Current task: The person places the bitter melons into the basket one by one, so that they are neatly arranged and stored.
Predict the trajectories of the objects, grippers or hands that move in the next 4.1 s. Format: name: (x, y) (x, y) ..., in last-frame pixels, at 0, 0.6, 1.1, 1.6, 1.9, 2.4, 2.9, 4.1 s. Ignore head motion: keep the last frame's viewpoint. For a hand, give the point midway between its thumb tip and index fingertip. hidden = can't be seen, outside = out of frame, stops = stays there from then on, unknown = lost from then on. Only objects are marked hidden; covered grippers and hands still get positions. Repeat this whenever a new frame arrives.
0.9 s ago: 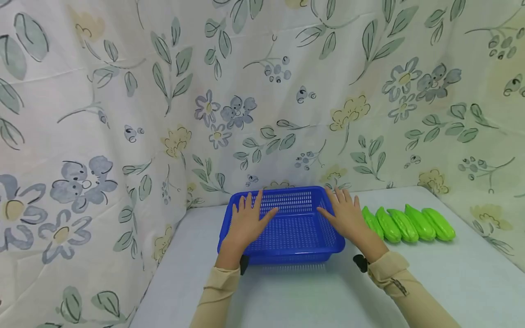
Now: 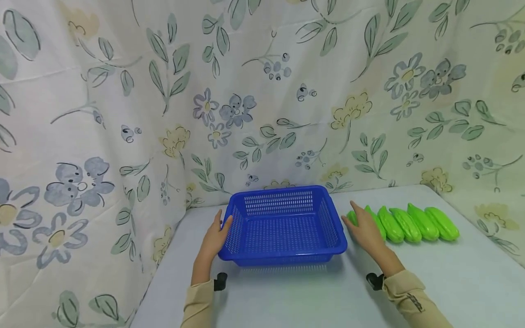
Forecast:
right hand: (349, 209) (349, 219) (350, 222) (351, 224) (352, 223) (354, 225) (354, 225) (355, 215)

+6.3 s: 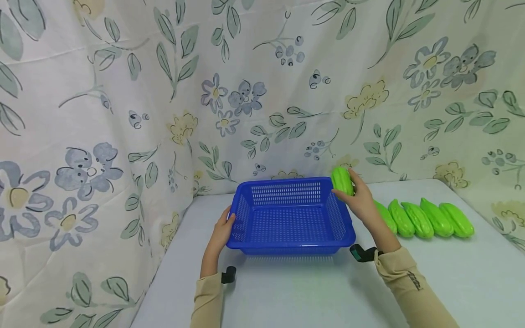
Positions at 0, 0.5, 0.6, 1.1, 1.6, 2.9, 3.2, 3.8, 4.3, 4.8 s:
green bitter melon: (342, 181) (329, 179) (326, 178) (312, 177) (299, 180) (269, 187) (263, 190) (255, 196) (252, 201) (251, 208)
right hand: (344, 179) (330, 176) (328, 176) (313, 175) (299, 177) (268, 185) (262, 187) (253, 193) (250, 197) (249, 201)

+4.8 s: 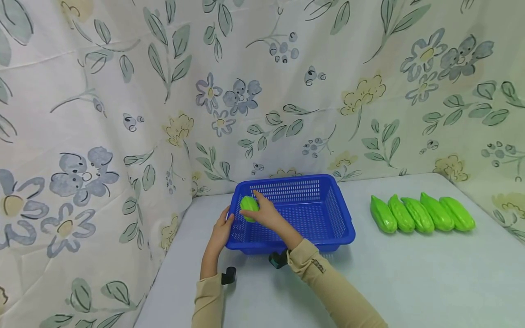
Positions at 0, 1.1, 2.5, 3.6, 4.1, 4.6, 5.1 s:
green bitter melon: (249, 208) (247, 217) (249, 225) (251, 230) stops
right hand: (247, 201) (245, 208) (245, 216) (246, 216) (248, 212) (251, 209) (255, 203)

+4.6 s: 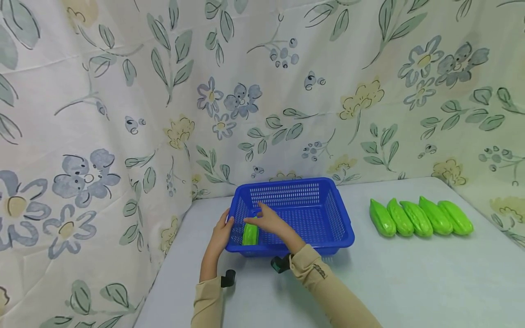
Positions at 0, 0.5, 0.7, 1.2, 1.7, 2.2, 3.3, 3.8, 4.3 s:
right hand: (251, 212) (255, 206) (258, 203) (266, 197) (274, 193) (286, 189) (309, 181) (322, 180) (337, 179)

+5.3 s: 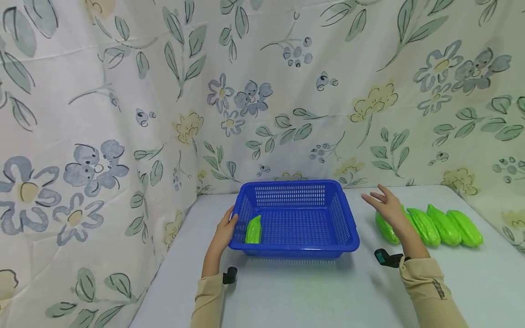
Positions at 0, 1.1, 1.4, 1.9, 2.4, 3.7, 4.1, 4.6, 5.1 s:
green bitter melon: (386, 228) (386, 228) (387, 225) (384, 223) (383, 220) (377, 216) (377, 213) (377, 205) (374, 195)
right hand: (373, 189) (390, 204) (390, 206) (387, 206) (387, 207) (380, 213) (380, 209) (380, 201) (378, 189)

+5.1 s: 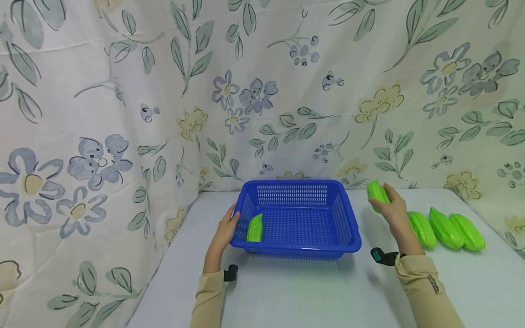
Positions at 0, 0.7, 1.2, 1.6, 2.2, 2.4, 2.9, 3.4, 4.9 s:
green bitter melon: (378, 196) (367, 182) (353, 177) (338, 175) (312, 178) (304, 179) (292, 182) (283, 184) (272, 207)
right hand: (381, 190) (368, 177) (353, 172) (339, 170) (312, 173) (304, 175) (291, 177) (282, 179) (271, 200)

